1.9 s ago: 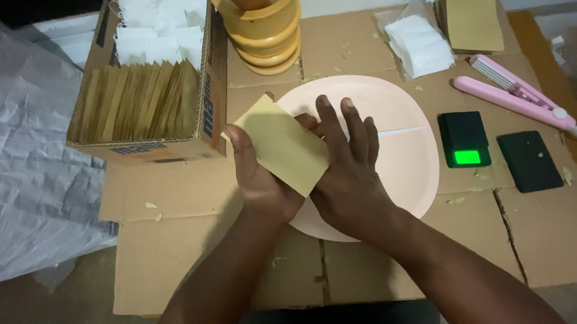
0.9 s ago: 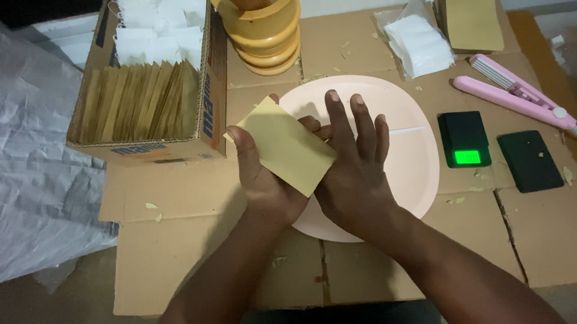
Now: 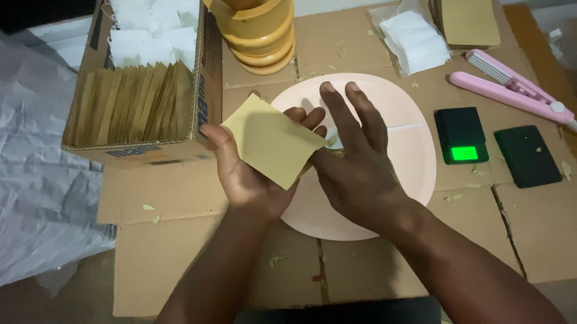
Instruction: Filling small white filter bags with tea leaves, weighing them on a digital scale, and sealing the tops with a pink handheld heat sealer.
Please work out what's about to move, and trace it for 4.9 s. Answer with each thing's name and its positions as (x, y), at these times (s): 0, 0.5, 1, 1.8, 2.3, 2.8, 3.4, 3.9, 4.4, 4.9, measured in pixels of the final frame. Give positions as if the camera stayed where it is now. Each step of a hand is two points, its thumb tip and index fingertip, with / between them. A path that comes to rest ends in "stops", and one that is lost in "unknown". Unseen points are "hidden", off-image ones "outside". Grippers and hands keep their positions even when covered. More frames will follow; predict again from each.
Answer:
brown paper pouch: (272, 140) (271, 138) (280, 131) (337, 146) (334, 158) (324, 155) (324, 147) (322, 143) (321, 138) (316, 139)
left hand: (201, 129)/(297, 112) (205, 125)/(300, 109) (225, 132)/(296, 94) (310, 148)/(305, 118) (322, 152)/(326, 141) (311, 138)/(309, 149) (312, 140)/(312, 135) (311, 138)/(309, 141) (311, 137)/(311, 137) (308, 141)/(303, 146)
right hand: (327, 142)/(301, 142) (326, 144)/(306, 146) (331, 146)/(335, 105) (372, 116)/(381, 85) (347, 131)/(355, 101) (351, 125)/(360, 100) (352, 127)/(364, 97) (349, 128)/(362, 99) (355, 122)/(369, 89) (505, 94)/(514, 78)

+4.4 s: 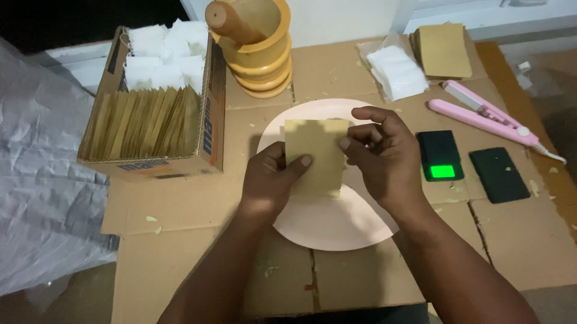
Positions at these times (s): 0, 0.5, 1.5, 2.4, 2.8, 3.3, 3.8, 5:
brown paper pouch: (315, 157) (310, 157) (308, 158) (318, 168) stops
pink heat sealer: (483, 116) (482, 113) (373, 130) (356, 146) stops
right hand: (344, 143)/(355, 115) (473, 121)/(481, 108) (379, 148)/(369, 117) (366, 160)/(361, 132) stops

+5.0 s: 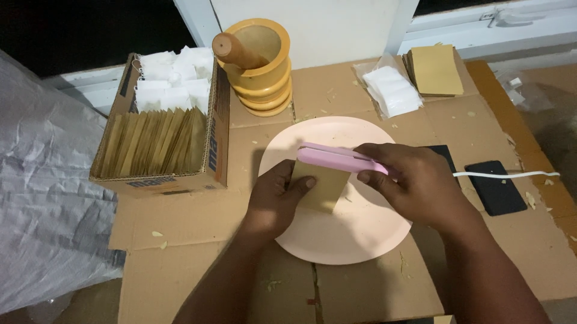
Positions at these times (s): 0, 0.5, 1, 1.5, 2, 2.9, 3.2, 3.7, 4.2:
brown paper pouch: (320, 183) (320, 182) (320, 180) (320, 177) (318, 170) stops
left hand: (310, 174)/(312, 169) (310, 174)/(312, 166) (311, 176)/(312, 166) (310, 178)/(311, 166) (305, 171)/(301, 156) (301, 173)/(304, 159) stops

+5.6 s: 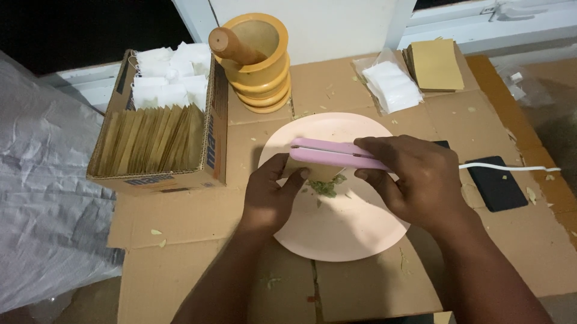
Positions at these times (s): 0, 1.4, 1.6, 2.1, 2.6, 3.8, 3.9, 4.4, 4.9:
brown paper pouch: (316, 169) (316, 170) (316, 170) (316, 171) (316, 171) (308, 160) (308, 160) (309, 160) (309, 155)
pink heat sealer: (348, 155) (347, 155) (347, 155) (347, 155) (347, 156) (471, 122) (469, 122) (469, 130) (469, 130)
right hand: (359, 163)/(359, 143) (359, 162)/(358, 142) (359, 163)/(360, 143) (358, 163)/(357, 143) (360, 163)/(358, 144) (469, 140)/(477, 127) (468, 136)/(475, 127) (451, 112)/(444, 99) (330, 173)/(325, 156)

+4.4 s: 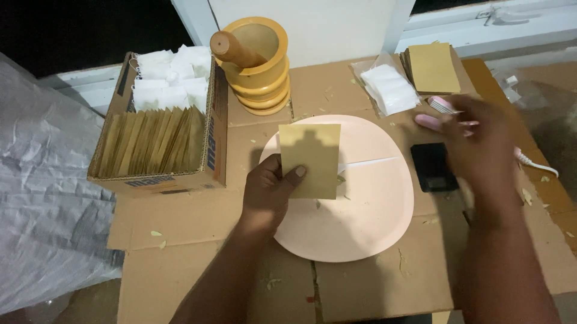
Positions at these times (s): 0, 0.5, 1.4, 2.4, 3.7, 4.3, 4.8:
brown paper pouch: (309, 161) (309, 156) (323, 173) (187, 138) (184, 128) hidden hidden
left hand: (302, 169)/(302, 164) (309, 164)/(305, 159) (290, 165)/(286, 152) (157, 161)/(138, 145) (171, 151)/(176, 158) (194, 119)/(195, 106) (190, 121)/(191, 111)
right hand: (448, 114)/(441, 101) (330, 174)/(324, 157) (352, 160)/(343, 144) (360, 148)/(359, 121) (357, 152)/(358, 124) (359, 149)/(360, 123) (360, 149)/(360, 123)

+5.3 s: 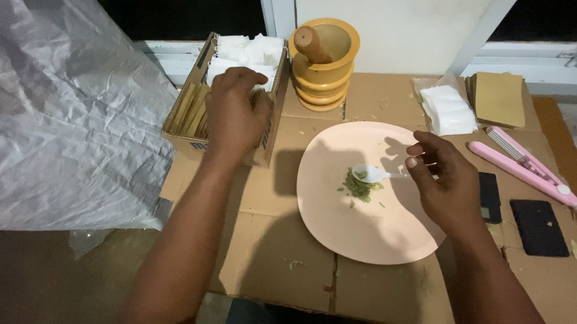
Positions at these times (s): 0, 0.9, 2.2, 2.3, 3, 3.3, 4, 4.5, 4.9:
white filter bag: hidden hidden hidden hidden (256, 85) (351, 158) (364, 174) (369, 174) (369, 173)
left hand: (259, 96)/(266, 80) (332, 160)/(332, 143) (216, 73)/(226, 68) (216, 71)/(225, 66) (234, 68)/(243, 55) (346, 155)/(348, 141) (364, 170)/(362, 151) (362, 172)/(359, 156) (356, 168)/(358, 161)
right hand: (412, 158)/(418, 134) (403, 160)/(405, 140) (399, 163)/(402, 147) (400, 163)/(404, 147) (402, 164)/(403, 146) (385, 176)/(389, 154) (382, 174)/(382, 153) (386, 176)/(386, 154) (390, 173)/(386, 156)

